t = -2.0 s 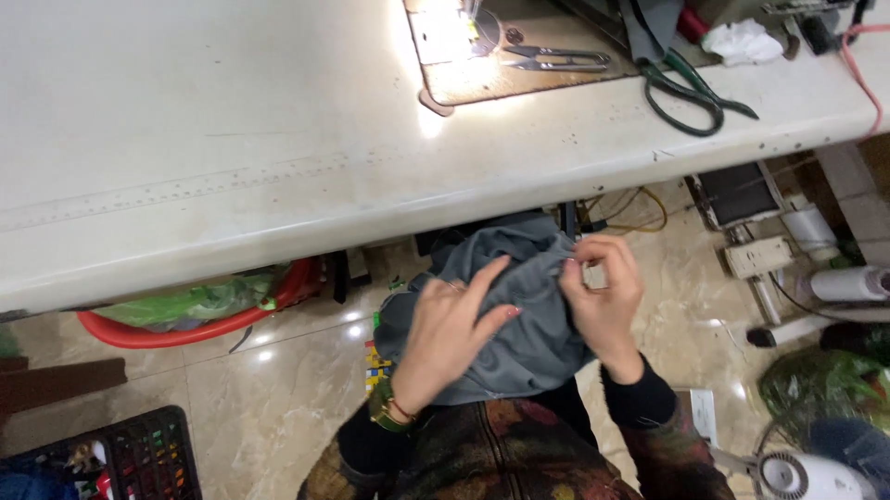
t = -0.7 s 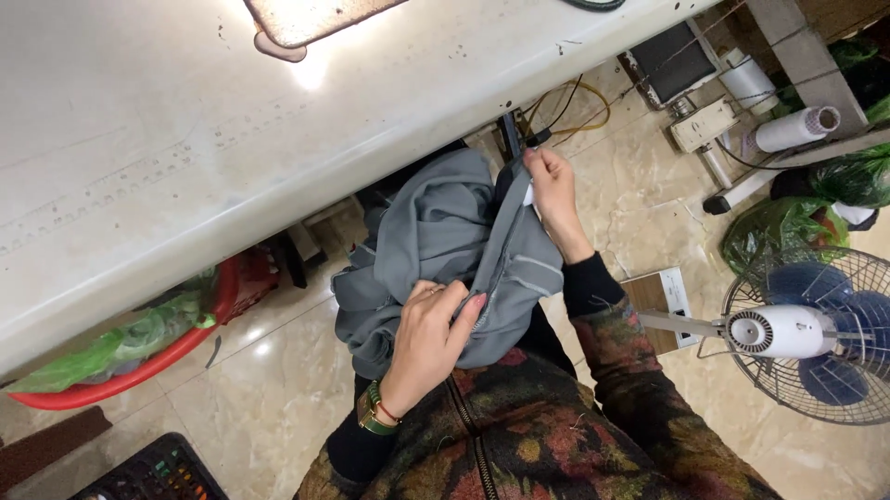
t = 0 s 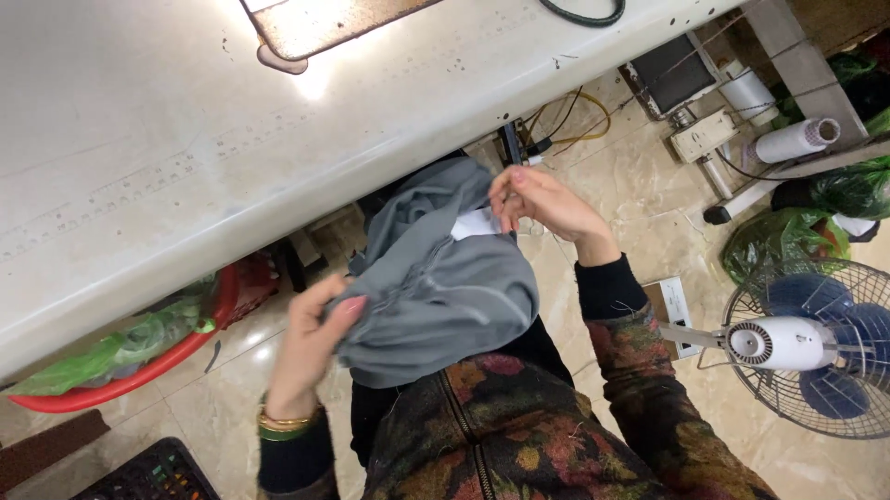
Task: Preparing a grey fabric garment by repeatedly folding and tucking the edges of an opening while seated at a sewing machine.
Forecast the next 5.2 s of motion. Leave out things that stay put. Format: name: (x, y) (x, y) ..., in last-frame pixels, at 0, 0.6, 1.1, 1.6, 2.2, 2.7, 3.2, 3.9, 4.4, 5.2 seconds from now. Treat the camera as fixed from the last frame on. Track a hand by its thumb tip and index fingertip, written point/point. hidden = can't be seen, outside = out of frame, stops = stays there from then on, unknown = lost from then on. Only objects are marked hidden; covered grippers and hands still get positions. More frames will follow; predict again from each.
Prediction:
grey fabric garment: (438, 278) (414, 286) (439, 280) (449, 277) (482, 269) (468, 272) (430, 285) (376, 318) (396, 298) (375, 327)
white elastic band: (476, 224) (469, 227) (610, 171) (613, 174) hidden hidden hidden hidden hidden hidden
left hand: (366, 297)/(364, 312) (308, 324)/(325, 302) (349, 309)/(366, 282) (413, 288)/(421, 248) (405, 262)/(407, 281) (419, 257)/(429, 264) (417, 305)/(424, 299) (442, 362)/(435, 346) (459, 348)/(434, 314) (455, 370)/(416, 351)
right hand: (511, 171)/(490, 190) (499, 238)/(494, 199) (752, 129)/(749, 116) (756, 143)/(768, 106) (672, 208)/(658, 199) (596, 179)/(580, 146) (483, 313)/(466, 308) (462, 364)/(450, 330) (471, 321)/(465, 312) (462, 372)/(454, 368)

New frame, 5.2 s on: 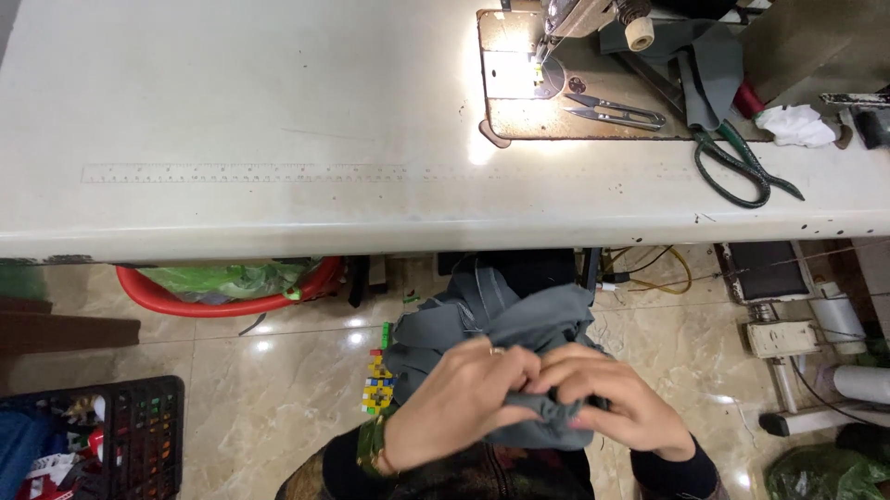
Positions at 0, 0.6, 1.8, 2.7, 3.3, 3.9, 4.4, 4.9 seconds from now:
grey fabric garment: (501, 350) (503, 355) (510, 373) (507, 371) (546, 399) (650, 416) (530, 387) (508, 366)
left hand: (551, 419)/(527, 385) (548, 385)/(546, 379) (569, 472)/(557, 457) (550, 437)/(536, 396) unknown
right hand: (571, 419)/(553, 416) (585, 395)/(578, 390) (626, 471)/(611, 461) (613, 424)/(605, 415) outside (867, 487)/(840, 475) (681, 394)/(660, 377) (568, 381)/(564, 378)

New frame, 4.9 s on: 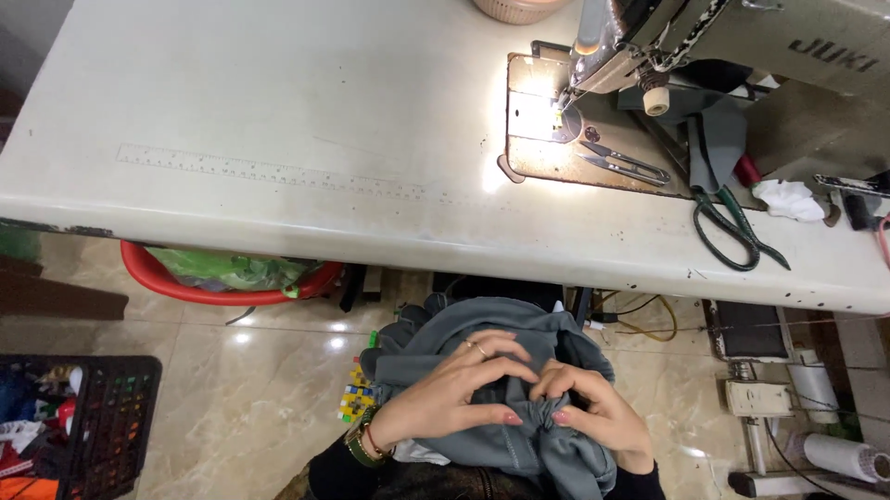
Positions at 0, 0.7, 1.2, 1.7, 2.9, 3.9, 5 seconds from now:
left hand: (518, 415)/(530, 385) (542, 436)/(535, 410) (538, 428)/(534, 418) (538, 431)/(535, 421) (561, 417)/(529, 421) (552, 401)/(508, 415) (550, 421)/(540, 420)
right hand: (557, 410)/(553, 407) (571, 425)/(557, 418) (576, 431)/(569, 425) (582, 427)/(577, 424) (578, 404)/(560, 399) (580, 409)/(586, 416) (571, 430)/(561, 427)

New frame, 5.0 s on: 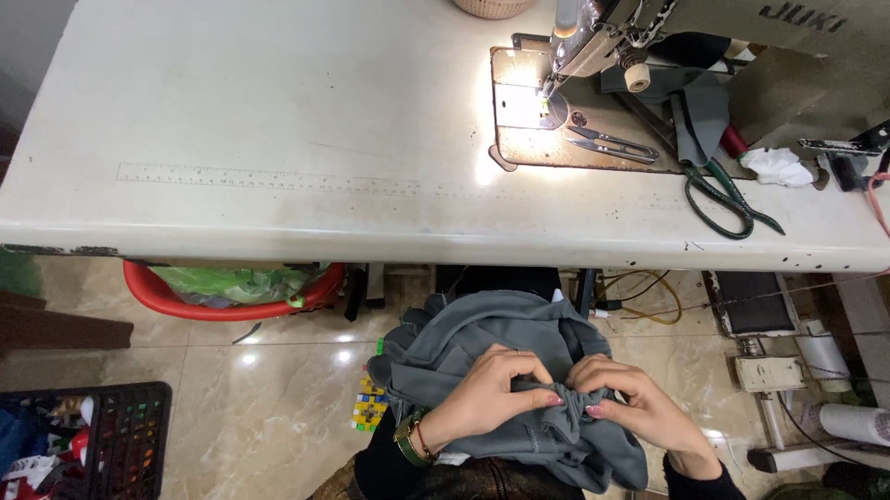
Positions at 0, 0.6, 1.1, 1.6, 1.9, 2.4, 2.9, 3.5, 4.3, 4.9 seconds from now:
left hand: (562, 397)/(551, 398) (568, 427)/(534, 394) (555, 406)/(550, 405) (542, 397)/(536, 397) (549, 403)/(540, 400) (550, 394)/(509, 404) (555, 386)/(529, 405) (558, 384)/(522, 406) (556, 374)/(513, 391) (562, 382)/(524, 401)
right hand: (583, 405)/(573, 403) (580, 416)/(561, 405) (573, 409)/(562, 402) (579, 392)/(576, 391) (570, 404)/(564, 399) (570, 392)/(577, 387) (575, 378)/(564, 375) (578, 389)/(579, 390) (601, 368)/(602, 367) (593, 378)/(593, 372)

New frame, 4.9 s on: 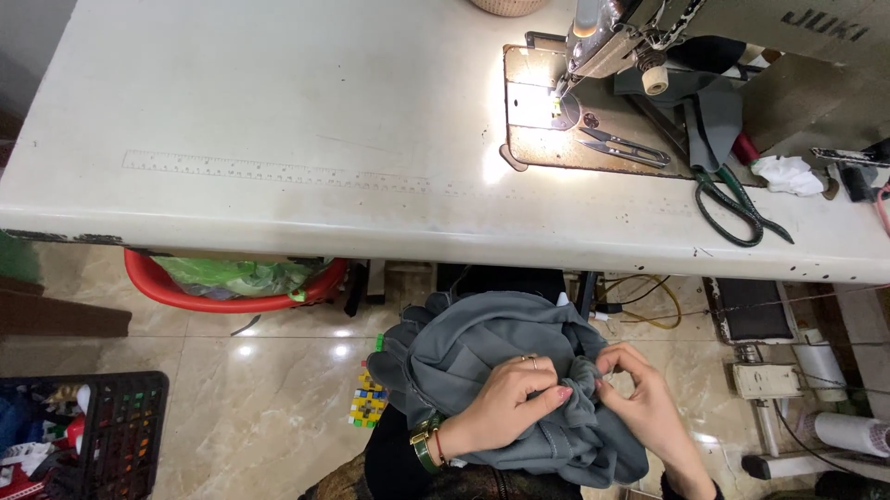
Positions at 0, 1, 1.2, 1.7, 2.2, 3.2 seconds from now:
left hand: (568, 387)/(529, 405) (569, 396)/(541, 408) (572, 420)/(547, 410) (570, 430)/(546, 398) (551, 404)/(548, 405) (548, 390)/(529, 396)
right hand: (597, 384)/(597, 377) (581, 406)/(572, 393) (586, 417)/(571, 406) (575, 415)/(563, 409) (579, 410)/(573, 406) (564, 392)/(557, 387)

